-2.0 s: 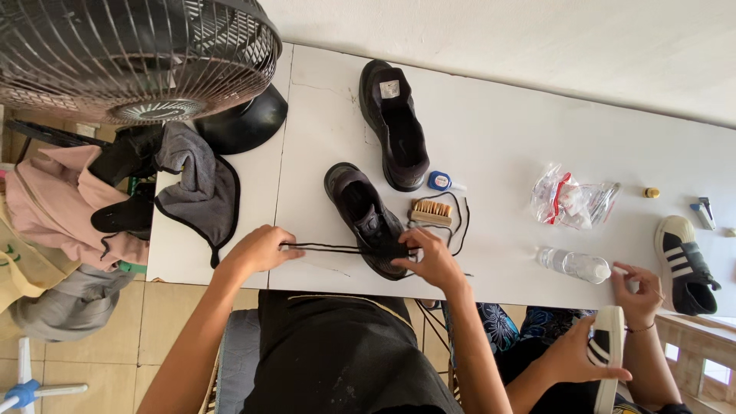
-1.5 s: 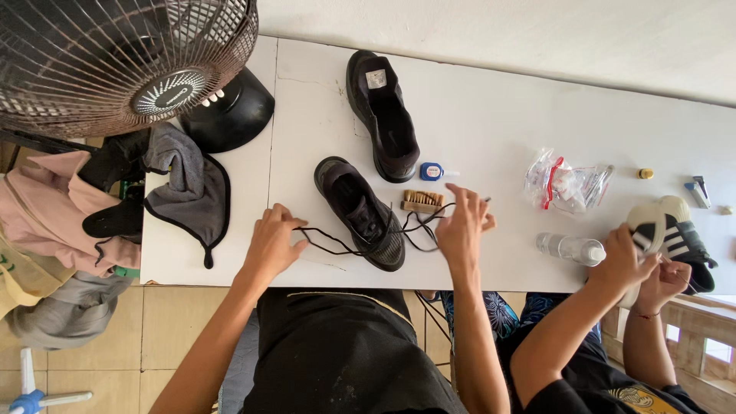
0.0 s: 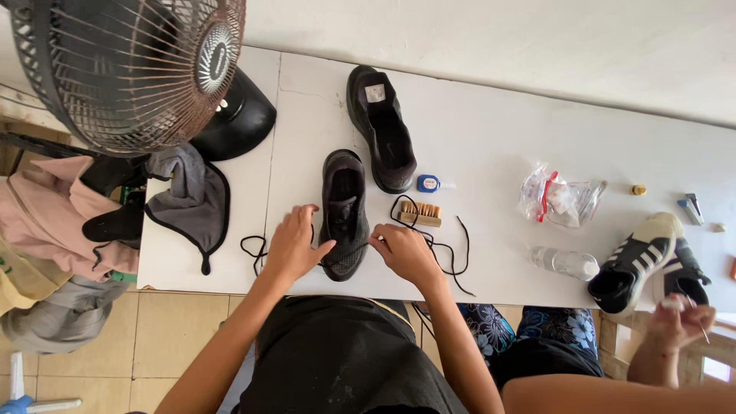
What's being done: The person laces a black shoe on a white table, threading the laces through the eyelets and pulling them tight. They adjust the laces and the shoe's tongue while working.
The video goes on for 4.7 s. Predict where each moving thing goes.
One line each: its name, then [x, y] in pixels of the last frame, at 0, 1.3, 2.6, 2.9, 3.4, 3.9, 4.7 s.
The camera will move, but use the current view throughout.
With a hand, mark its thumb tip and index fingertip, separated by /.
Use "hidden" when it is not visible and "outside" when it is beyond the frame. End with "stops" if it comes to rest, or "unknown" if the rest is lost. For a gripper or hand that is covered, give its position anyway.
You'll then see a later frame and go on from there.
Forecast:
black shoelace: [351, 247] [297, 228] [275, 249] [275, 248] [274, 252] [294, 249] [301, 259]
left hand: [331, 242]/[315, 211] [345, 256]/[342, 256] [351, 236]/[348, 235] [356, 238]/[353, 238] [356, 236]/[347, 234] [344, 181]/[346, 184] [333, 259]/[326, 262]
right hand: [371, 243]/[375, 244] [349, 251]/[352, 252] [360, 247]/[362, 249] [363, 245]/[362, 249] [351, 243]/[357, 241] stops

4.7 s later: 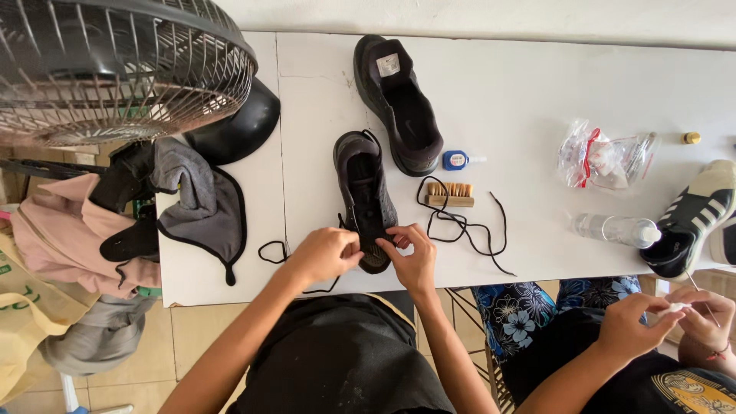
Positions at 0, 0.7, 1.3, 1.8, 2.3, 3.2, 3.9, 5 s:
black shoelace: [328, 259] [347, 227] [374, 232] [392, 223] [361, 238] [396, 231] [400, 222] [367, 235]
left hand: [362, 255]/[354, 259] [351, 255]/[349, 257] [355, 239]/[353, 252] [352, 233]/[353, 249] [355, 241]/[350, 258] [356, 231]/[351, 242] [343, 235]/[336, 253] [348, 238]/[345, 247]
right hand: [376, 240]/[388, 232] [363, 249]/[357, 239] [405, 224]/[398, 225] [429, 209]/[442, 217] [357, 244]/[364, 249] [414, 228]/[417, 230] [454, 204]/[456, 210] [390, 234]/[388, 242]

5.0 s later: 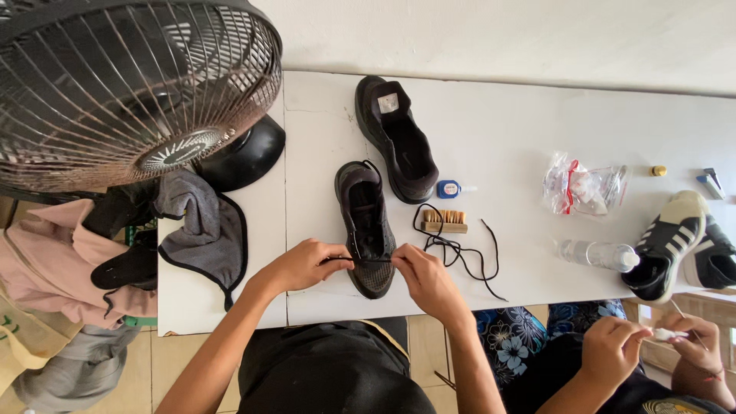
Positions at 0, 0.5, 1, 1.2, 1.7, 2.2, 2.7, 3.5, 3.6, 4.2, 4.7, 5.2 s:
black shoe: [366, 229] [363, 228] [365, 222] [365, 222] [364, 223] [361, 230] [361, 230] [357, 228] [352, 224] [366, 239] [365, 236] [367, 248]
black shoelace: [370, 259] [363, 250] [363, 260] [359, 257] [369, 256] [396, 260] [400, 253] [410, 248] [415, 248] [350, 194] [330, 211] [364, 236]
left hand: [353, 261]/[348, 270] [347, 251]/[345, 267] [352, 261]/[343, 278] [361, 262]/[348, 276] [352, 250]/[351, 251] [365, 265]/[371, 264] [363, 260]/[371, 261] [359, 245]/[363, 248] [353, 242]/[361, 237] [306, 173]/[308, 181] [300, 202]/[310, 206] [342, 223]/[339, 219]
right hand: [393, 258]/[391, 265] [389, 254]/[393, 236] [364, 271]/[361, 263] [359, 266]/[357, 258] [368, 273]/[367, 268] [381, 272]/[380, 273] [376, 271]/[375, 271] [372, 278]/[382, 266] [368, 275]/[375, 262] [393, 287]/[398, 265] [343, 211]/[350, 207] [394, 219]/[389, 246]

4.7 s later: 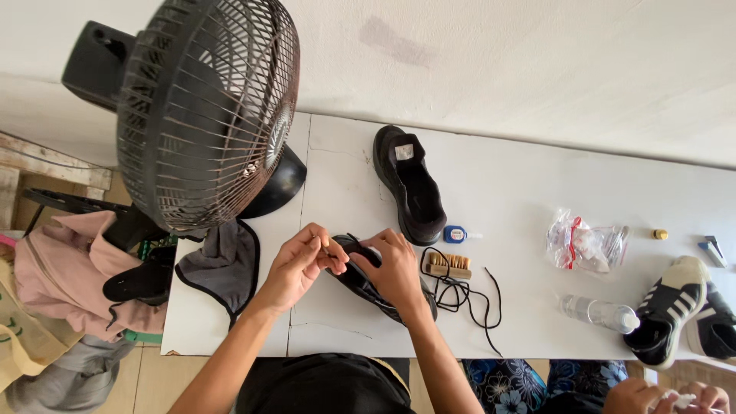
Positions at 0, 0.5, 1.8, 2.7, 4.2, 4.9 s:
black shoe: [374, 276] [377, 289] [375, 295] [375, 295] [382, 289] [374, 291]
black shoelace: [345, 251] [375, 277] [373, 299] [369, 306] [384, 290] [357, 306]
left hand: [318, 239]/[327, 244] [355, 262]/[352, 258] [376, 289]/[377, 278] [379, 297]/[374, 290] [369, 281]/[365, 266] [332, 313]/[302, 328]
right hand: [355, 250]/[362, 247] [404, 264]/[397, 288] [379, 292]/[376, 285] [375, 296]/[375, 296] [380, 336]/[409, 271] [396, 334]/[398, 280]

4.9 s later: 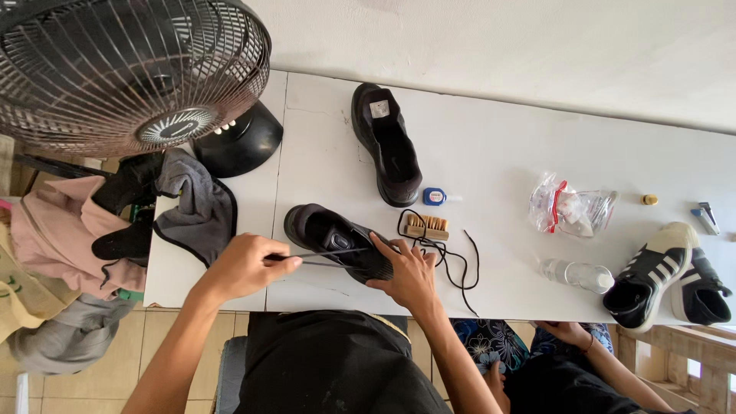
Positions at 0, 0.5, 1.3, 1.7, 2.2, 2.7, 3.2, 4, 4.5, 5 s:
black shoe: [343, 245] [340, 252] [340, 249] [335, 246] [336, 247] [328, 251] [326, 251] stops
black shoelace: [322, 256] [310, 245] [322, 258] [312, 258] [305, 241] [342, 254] [349, 245] [349, 252] [351, 261] [281, 274]
left hand: [297, 263]/[266, 276] [280, 236]/[274, 250] [309, 278]/[303, 234] [299, 257]/[298, 264] [282, 231]/[288, 231] [319, 254]/[324, 249] [329, 250]/[328, 244] [333, 255]/[333, 256] [332, 280]/[326, 271] [344, 255]/[344, 257]
right hand: [368, 288]/[372, 237] [373, 288]/[379, 243] [373, 281]/[376, 245] [368, 284]/[371, 248] [370, 282]/[371, 246] [370, 263]/[375, 256] [368, 249]/[366, 245] [366, 267]/[368, 244] [368, 257]/[368, 251] [367, 257]/[369, 256]

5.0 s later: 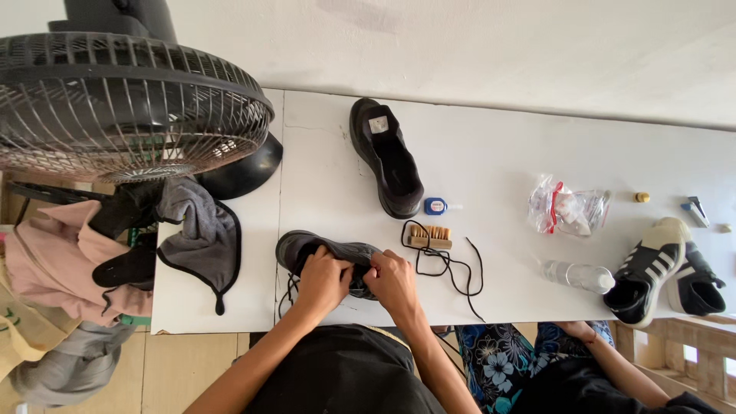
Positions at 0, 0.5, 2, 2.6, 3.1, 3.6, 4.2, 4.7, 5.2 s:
black shoe: [333, 263] [334, 263] [335, 265] [336, 265] [334, 248] [330, 251] [330, 254] [323, 276] [303, 301]
black shoelace: [289, 293] [290, 297] [289, 293] [291, 294] [285, 256] [288, 251] [292, 236] [317, 292] [326, 367]
left hand: [351, 271]/[350, 272] [356, 275]/[353, 272] [356, 272]/[354, 273] [351, 270]/[350, 272] [342, 254]/[345, 245] [320, 287]/[309, 276] [338, 288]/[331, 247] [322, 271]/[319, 268] [276, 324]/[293, 339]
right hand: [373, 271]/[375, 270] [374, 274]/[372, 268] [373, 273]/[373, 269] [370, 272]/[370, 268] [345, 288]/[358, 272] [336, 282]/[334, 257] [335, 295]/[335, 300] [339, 321]/[331, 317] [351, 335]/[336, 342]

